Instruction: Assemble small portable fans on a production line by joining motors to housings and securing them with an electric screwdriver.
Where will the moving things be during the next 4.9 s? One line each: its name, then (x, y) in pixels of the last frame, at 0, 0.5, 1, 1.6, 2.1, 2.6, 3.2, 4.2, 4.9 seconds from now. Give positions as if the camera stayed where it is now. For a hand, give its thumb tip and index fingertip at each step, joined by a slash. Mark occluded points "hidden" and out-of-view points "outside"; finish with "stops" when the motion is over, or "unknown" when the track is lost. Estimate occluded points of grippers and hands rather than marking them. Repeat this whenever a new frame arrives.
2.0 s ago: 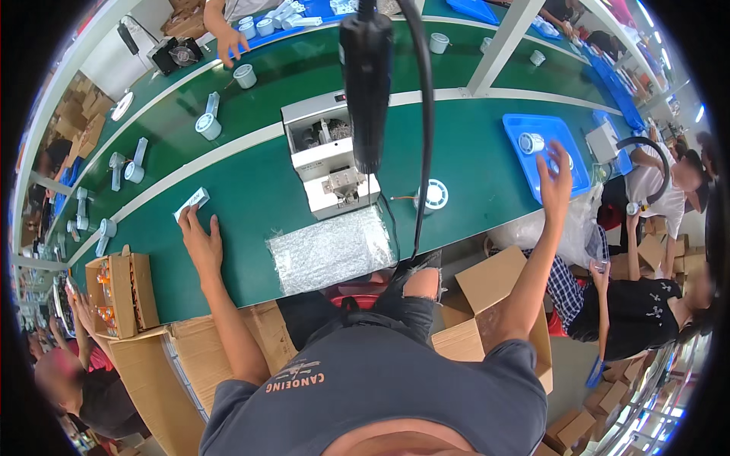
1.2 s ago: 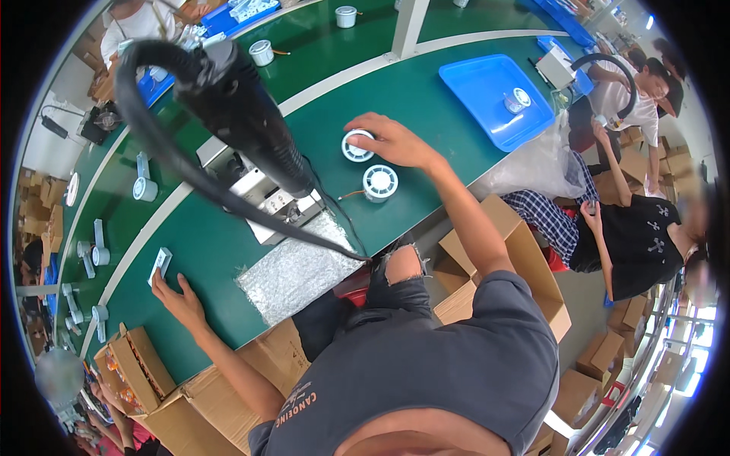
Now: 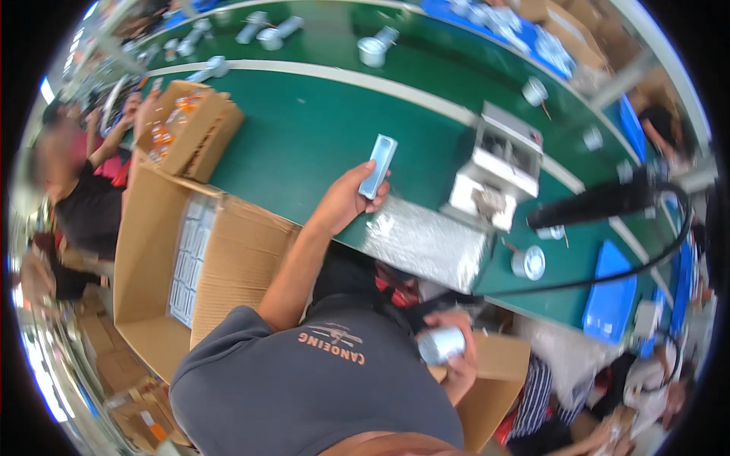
light blue fan handle housing: (379, 165) (391, 166) (396, 167) (442, 228) (435, 219) (422, 205) (454, 215) (448, 225) (440, 229)
round light blue fan motor head: (440, 344) (416, 264) (413, 237) (446, 230) (441, 250) (430, 240) (429, 245) (415, 244) (430, 251)
left hand: (372, 164)/(386, 175) (398, 170)/(410, 168) (416, 194)/(415, 173) (439, 245)/(442, 215) (426, 244)/(435, 207) (425, 223)/(431, 203) (436, 246)/(441, 202) (434, 247)/(438, 212) (427, 251)/(435, 217)
right hand: (453, 361)/(445, 311) (400, 255)/(402, 229) (403, 243)/(419, 217) (442, 241)/(451, 239) (427, 249)/(432, 247) (420, 257)/(431, 246) (447, 216)/(461, 194) (445, 231)/(459, 209) (442, 269)/(447, 259)

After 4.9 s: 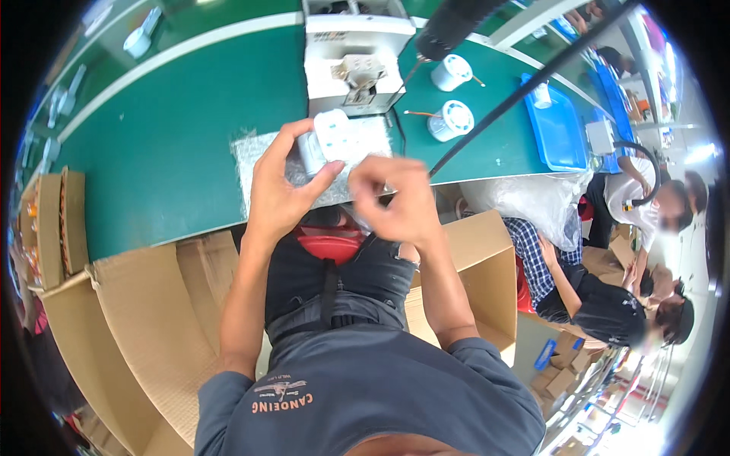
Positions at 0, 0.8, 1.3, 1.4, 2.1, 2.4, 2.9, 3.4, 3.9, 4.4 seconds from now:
light blue fan handle housing: (332, 133) (315, 106) (325, 100) (328, 103) (335, 96) (332, 98) (324, 100) (327, 98) stops
round light blue fan motor head: (318, 155) (324, 141) (327, 139) stops
black electric screwdriver: (454, 23) hidden hidden hidden (392, 86) (398, 83) (442, 23) (409, 24) (431, 84) (391, 76)
left hand: (333, 170)/(322, 126) (336, 161)/(315, 113) (337, 161)/(317, 113) stops

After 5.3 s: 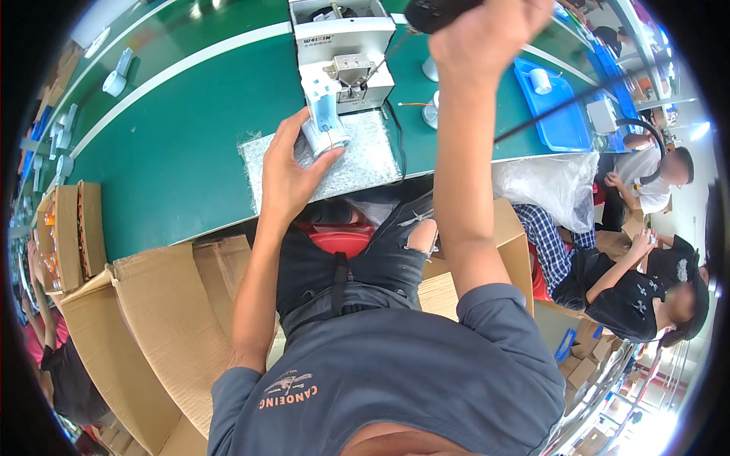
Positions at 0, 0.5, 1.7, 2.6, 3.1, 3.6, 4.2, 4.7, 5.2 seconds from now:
light blue fan handle housing: (322, 100) (319, 100) (321, 102) (324, 98) (324, 98) (325, 98) (327, 99) (320, 100) (220, 10)
round light blue fan motor head: (326, 137) (323, 136) (324, 138) (323, 139) (324, 138) (324, 138) (326, 138) (323, 136) (234, 34)
black electric screwdriver: (436, 13) (373, 18) (394, 29) (365, 69) (364, 70) (366, 70) (356, 70) (398, 55) outside

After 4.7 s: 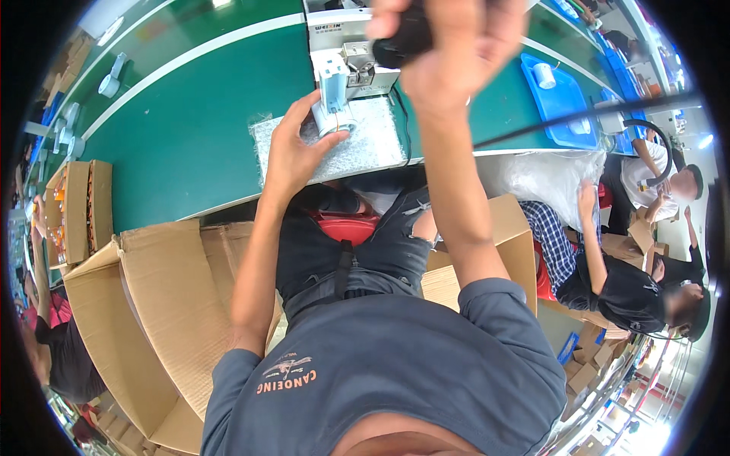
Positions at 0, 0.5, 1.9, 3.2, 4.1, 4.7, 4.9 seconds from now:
light blue fan handle housing: (333, 85) outside (166, 29) hidden hidden hidden hidden
round light blue fan motor head: (334, 120) (251, 21) (182, 35) hidden hidden hidden hidden
black electric screwdriver: (407, 38) outside stops
left hand: (345, 135)/(322, 96) (257, 24)/(244, 10) (212, 40)/(207, 45) outside/(249, 4) (143, 304)/(134, 300) (152, 269)/(134, 267) (132, 293)/(121, 279)
right hand: outside (430, 99)/(412, 102) (399, 109)/(393, 105) (403, 97)/(396, 90) (422, 93)/(418, 102) (430, 93)/(428, 100) (427, 100)/(423, 102)

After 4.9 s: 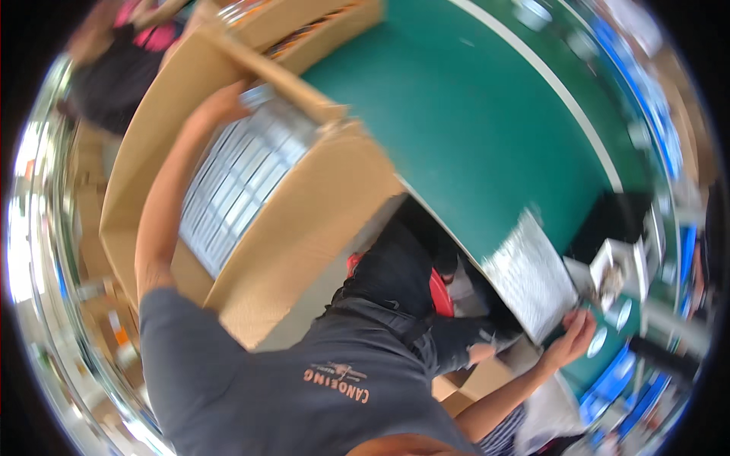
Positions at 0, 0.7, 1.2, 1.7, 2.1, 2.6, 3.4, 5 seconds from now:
round light blue fan motor head: (595, 341) (595, 341) (596, 392) (585, 359) (585, 347) (552, 278) (558, 284) (549, 279)
black electric screwdriver: (664, 359) (664, 359) (664, 359) (664, 359) (664, 359) (664, 359) (664, 359) (651, 366)
light blue fan handle housing: (255, 96) (534, 120) (608, 240) (569, 265) (551, 273) (580, 264) (584, 289) (565, 260)
light blue fan handle housing: (259, 99) (542, 149) stops
left hand: (242, 109)/(247, 86) (525, 125)/(543, 121) (595, 264)/(613, 239) (556, 281)/(578, 253) (538, 282)/(562, 264) (574, 269)/(593, 268) (545, 296)/(574, 264) (539, 292)/(561, 258)
right hand: (582, 315)/(578, 310) (528, 372)/(531, 367) (587, 384)/(603, 395) (561, 348)/(600, 356) (561, 342)/(601, 338) (529, 271)/(567, 287) (570, 293)/(592, 277) unknown

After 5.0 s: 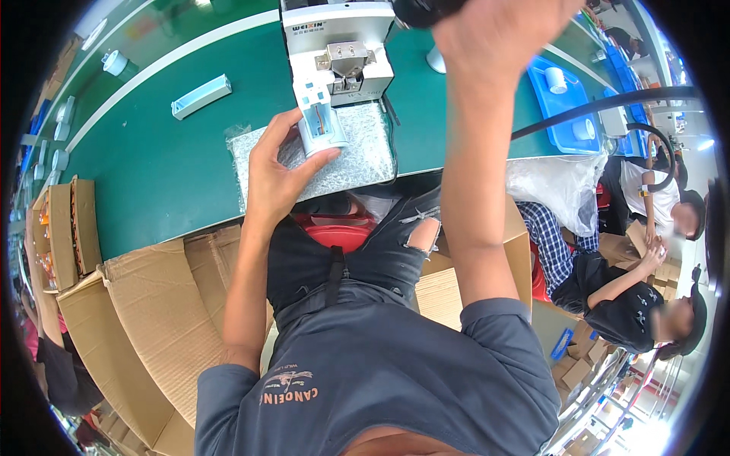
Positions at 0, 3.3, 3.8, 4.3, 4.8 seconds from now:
black electric screwdriver: (424, 11) hidden (416, 65) hidden hidden
light blue fan handle housing: (315, 111) (320, 107) (313, 96) (313, 91) (319, 96)

